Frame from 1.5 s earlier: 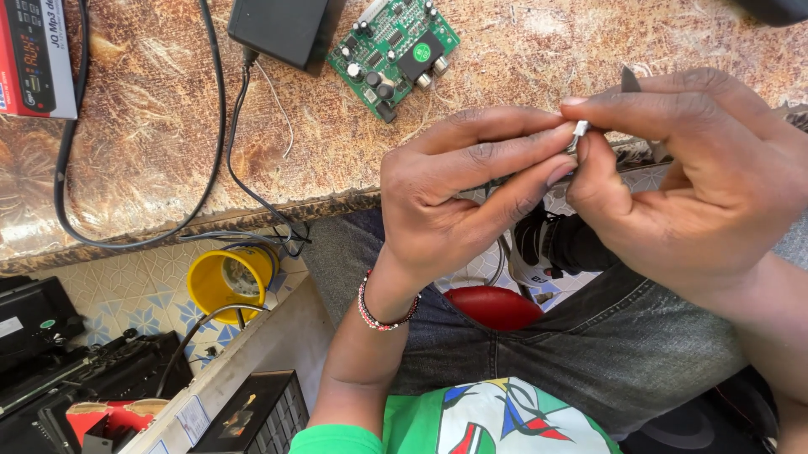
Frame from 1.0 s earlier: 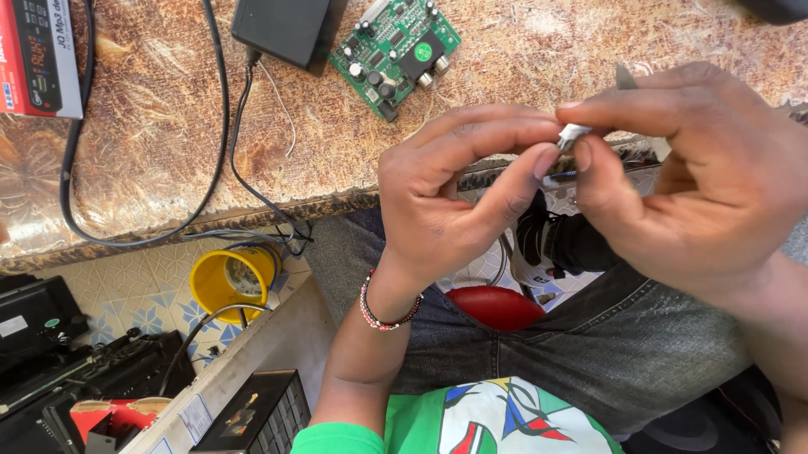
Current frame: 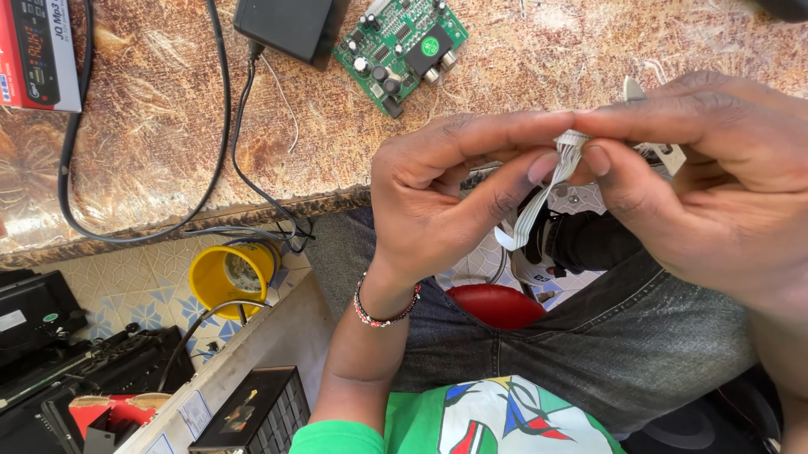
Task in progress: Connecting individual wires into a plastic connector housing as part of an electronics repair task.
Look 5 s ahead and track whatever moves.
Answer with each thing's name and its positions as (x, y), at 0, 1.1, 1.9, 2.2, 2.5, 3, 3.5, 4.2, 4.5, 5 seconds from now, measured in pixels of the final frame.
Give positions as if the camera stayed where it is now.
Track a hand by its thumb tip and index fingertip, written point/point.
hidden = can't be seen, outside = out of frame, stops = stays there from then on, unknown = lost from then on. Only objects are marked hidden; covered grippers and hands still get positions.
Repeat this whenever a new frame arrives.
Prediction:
grey ribbon cable with white connector: (567, 151) (561, 162) (560, 160) (559, 160) (563, 157) (573, 149) (557, 141) (557, 132) (561, 135) (562, 148)
metal scalpel blade: (659, 136) (646, 146) (648, 144) (647, 146) (655, 146) (670, 131) (683, 74) (579, 148) (582, 147) (578, 154)
left hand: (550, 166)/(550, 123) (548, 171)/(538, 143) (544, 172)/(541, 133) (550, 179)/(536, 133) (554, 176)/(542, 126) (546, 161)/(546, 140) (540, 153)/(529, 138) (542, 152)/(529, 139) (548, 155)/(536, 142) (549, 163)/(536, 151)
right hand: (578, 149)/(578, 112) (576, 155)/(570, 126) (575, 162)/(572, 123) (577, 163)/(572, 127) (577, 164)/(581, 128) (590, 157)/(611, 121) (678, 140)/(616, 104) (601, 164)/(595, 136) stops

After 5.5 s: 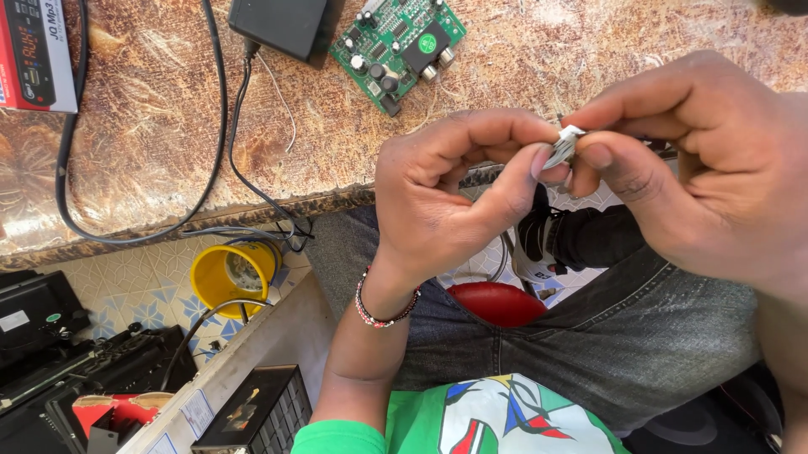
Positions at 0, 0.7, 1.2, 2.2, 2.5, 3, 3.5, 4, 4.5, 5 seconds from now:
grey ribbon cable with white connector: (564, 143) (576, 131) (587, 127) (588, 116) (584, 128) (561, 170) (558, 172) (547, 163) (554, 163) (555, 151)
metal scalpel blade: (650, 144) (670, 145) (687, 146) (693, 148) (687, 152) (651, 167) (649, 180) (580, 152) (604, 145) (629, 137)
left hand: (541, 154)/(549, 137) (566, 154)/(550, 132) (584, 152)/(578, 142) (573, 137)/(572, 120) (575, 139)/(568, 132) (558, 192)/(546, 182) (549, 179)/(541, 181) (532, 165)/(535, 172) (531, 166)/(529, 168) (537, 164)/(538, 166)
right hand: (592, 149)/(587, 112) (597, 132)/(593, 117) (608, 137)/(592, 109) (612, 129)/(601, 101) (609, 141)/(594, 113) (590, 172)/(568, 148) (584, 179)/(564, 155) (570, 177)/(566, 136) (590, 143)/(557, 118) (576, 145)/(566, 140)

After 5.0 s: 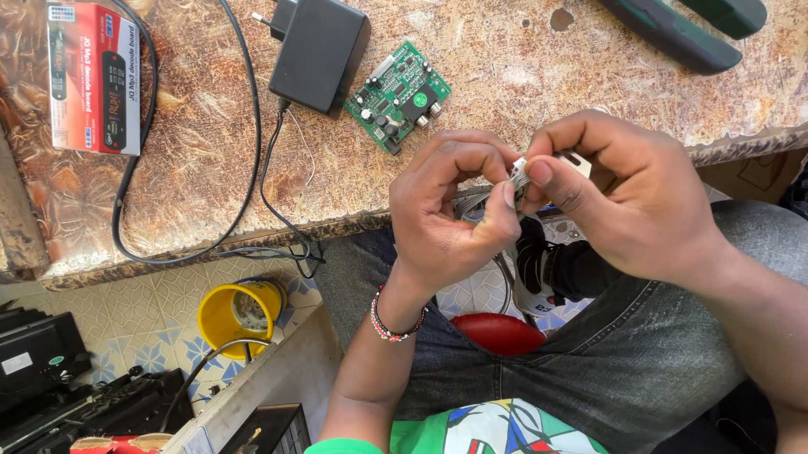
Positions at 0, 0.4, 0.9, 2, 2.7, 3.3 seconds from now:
grey ribbon cable with white connector: (518, 174) (526, 162) (526, 165) (527, 163) (533, 170) (547, 186)
metal scalpel blade: (574, 163) (582, 158) (590, 156) (588, 158) (606, 158) (616, 161)
left hand: (503, 183)/(503, 184) (524, 174)/(511, 169) (512, 177)/(504, 169) (518, 172)/(507, 170) (518, 169)/(519, 149) (537, 182)/(541, 160)
right hand: (534, 169)/(529, 167) (543, 166)/(537, 159) (546, 163)/(540, 154) (540, 165)/(542, 157) (549, 159)/(548, 157) (559, 167)/(555, 173)

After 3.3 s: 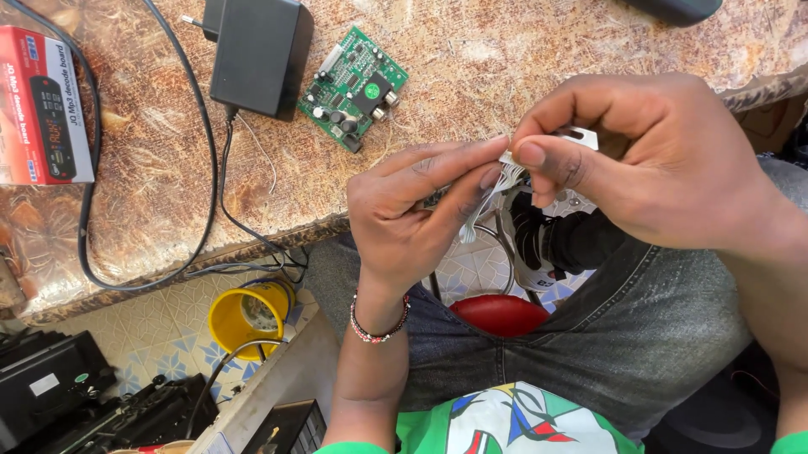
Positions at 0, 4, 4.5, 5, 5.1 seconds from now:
grey ribbon cable with white connector: (508, 172) (627, 203) (593, 166) (502, 166) (508, 164)
metal scalpel blade: (578, 136) (684, 158) (637, 124) hidden hidden
right hand: (517, 149)/(518, 155) (680, 179)/(621, 154) (623, 141)/(588, 137) (615, 159)/(588, 151) (626, 157)/(592, 150)

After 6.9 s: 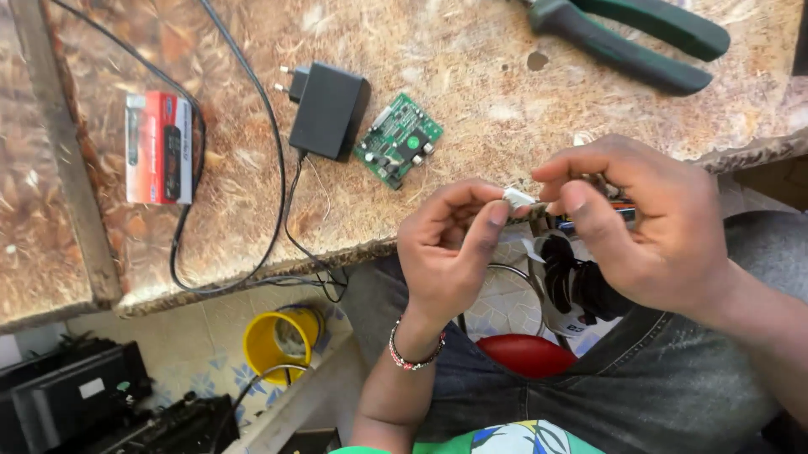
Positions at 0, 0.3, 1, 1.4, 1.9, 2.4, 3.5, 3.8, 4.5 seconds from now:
grey ribbon cable with white connector: (518, 199) (484, 209) (464, 206) (468, 206) (469, 206) (470, 200) (480, 205) (481, 208) (487, 203)
metal scalpel blade: (545, 206) (530, 207) (498, 211) (482, 213) (484, 209) (484, 203) (489, 206) hidden hidden
left hand: (505, 208)/(503, 195) (470, 219)/(470, 213) (459, 217)/(449, 215) (464, 216)/(450, 216) (468, 215)/(453, 214) (465, 208)/(457, 216) (480, 213)/(470, 214) (482, 217)/(472, 216) (474, 209)/(448, 204)
right hand: (566, 190)/(543, 176) (498, 206)/(497, 201) (524, 190)/(506, 182) (496, 224)/(493, 203) (496, 218)/(500, 196) (496, 209)/(503, 189) (499, 210)/(499, 193) (497, 205)/(492, 196) (522, 207)/(512, 204)

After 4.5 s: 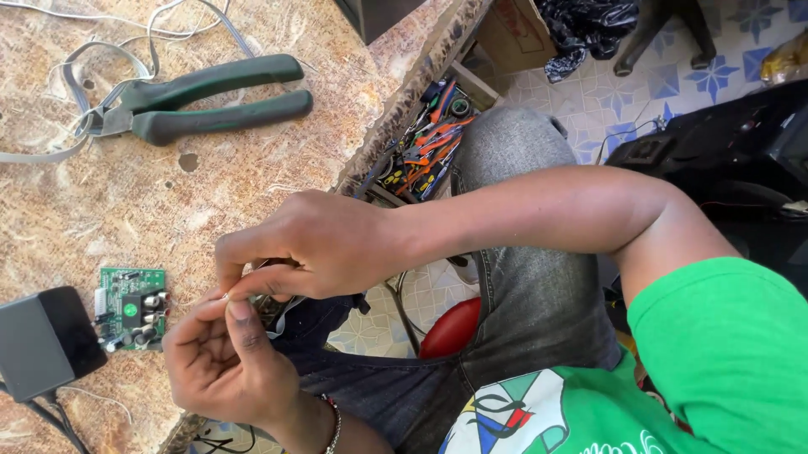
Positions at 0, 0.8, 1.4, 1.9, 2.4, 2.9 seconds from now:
grey ribbon cable with white connector: (230, 298) (212, 302) (224, 312) (224, 306) stops
left hand: (233, 303)/(219, 306) (214, 305)/(210, 308) (209, 327)/(215, 312) (217, 321)/(214, 311) (213, 320)/(214, 310) (208, 325)/(214, 319)
right hand: (236, 299)/(233, 296) (229, 298)/(203, 298) (246, 305)/(222, 292) (231, 303)/(219, 288) (241, 289)/(246, 284) (242, 293)/(247, 283)

